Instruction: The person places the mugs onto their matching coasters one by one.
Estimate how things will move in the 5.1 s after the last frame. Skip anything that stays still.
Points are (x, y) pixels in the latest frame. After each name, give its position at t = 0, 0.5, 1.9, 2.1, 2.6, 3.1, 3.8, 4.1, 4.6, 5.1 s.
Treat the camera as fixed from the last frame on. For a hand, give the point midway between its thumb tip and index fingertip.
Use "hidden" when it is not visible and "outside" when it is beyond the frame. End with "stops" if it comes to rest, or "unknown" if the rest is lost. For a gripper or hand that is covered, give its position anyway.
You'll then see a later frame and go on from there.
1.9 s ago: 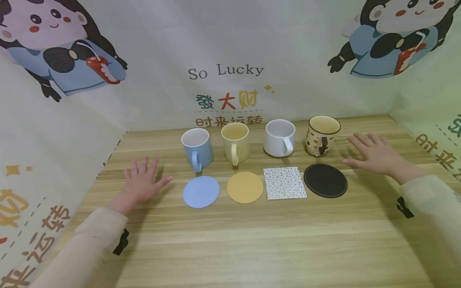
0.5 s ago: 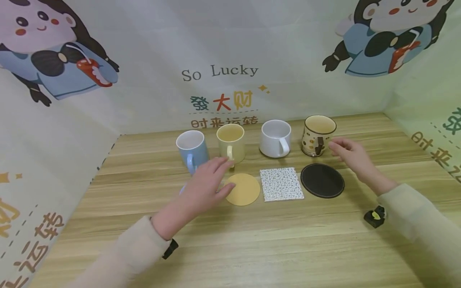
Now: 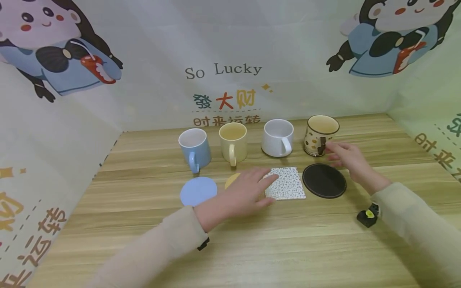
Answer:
brown patterned mug: (321, 135) (321, 135) (321, 135) (321, 135) (320, 136) (321, 137) (325, 136) (327, 138) (329, 142) (331, 149)
left hand: (267, 184) (288, 191) (301, 195) unknown
right hand: (314, 144) (312, 145) (306, 144) (306, 145) (309, 144) (315, 145) (322, 144) (325, 145) (328, 150) (332, 156)

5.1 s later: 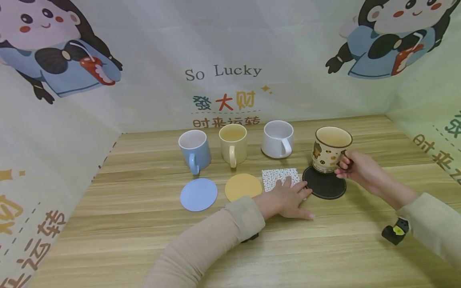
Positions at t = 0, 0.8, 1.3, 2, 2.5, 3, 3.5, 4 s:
brown patterned mug: (331, 150) (333, 157) (331, 161) (331, 163) stops
right hand: (332, 157) (336, 164) (334, 168) (336, 171) (336, 175) (333, 174) (348, 156) (297, 152)

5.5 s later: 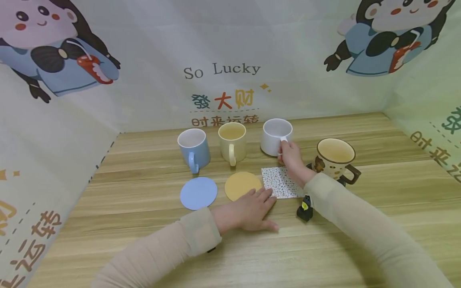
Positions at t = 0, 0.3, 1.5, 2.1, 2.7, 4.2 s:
white mug: (277, 138) (277, 138) (274, 141) (274, 148) (278, 156) (285, 167)
right hand: (272, 145) (272, 145) (273, 149) (277, 156) (282, 166) (290, 175)

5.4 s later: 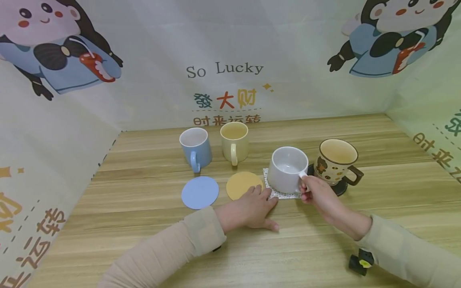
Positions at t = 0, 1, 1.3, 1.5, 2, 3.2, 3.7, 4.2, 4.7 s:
yellow mug: (235, 142) (235, 142) (235, 142) (235, 142) (235, 142) (234, 143) (237, 147) (238, 154) (238, 161)
right hand: (291, 181) (267, 192) (252, 203) (248, 207) stops

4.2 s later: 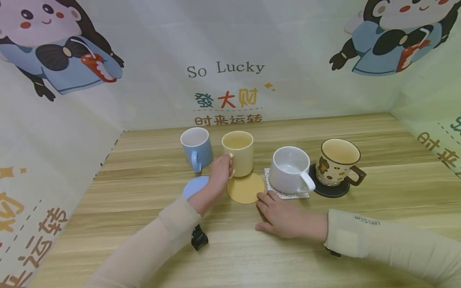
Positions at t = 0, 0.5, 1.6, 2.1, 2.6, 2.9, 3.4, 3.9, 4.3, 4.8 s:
yellow mug: (238, 154) (238, 161) (243, 170) (244, 172) stops
left hand: (226, 159) (226, 166) (229, 176) (232, 179) (235, 184) (234, 186) (234, 185) (235, 186) (209, 173) (185, 161)

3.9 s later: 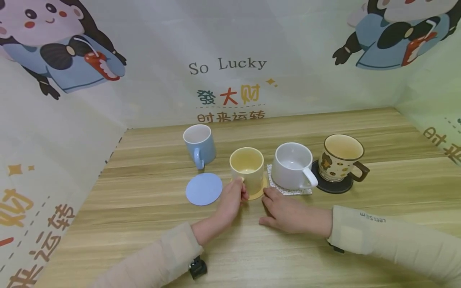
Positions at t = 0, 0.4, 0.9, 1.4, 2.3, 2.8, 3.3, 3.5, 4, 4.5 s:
blue mug: (200, 145) (200, 145) (200, 145) (200, 145) (199, 144) (199, 145) (198, 145) (197, 145) (197, 149) (196, 153)
left hand: (238, 182) (211, 170) (188, 158) (196, 158) (198, 154) (197, 154) (195, 153) (193, 153) (192, 156) (189, 163)
right hand: (254, 203) (244, 217) (216, 221) (200, 208) (204, 208) stops

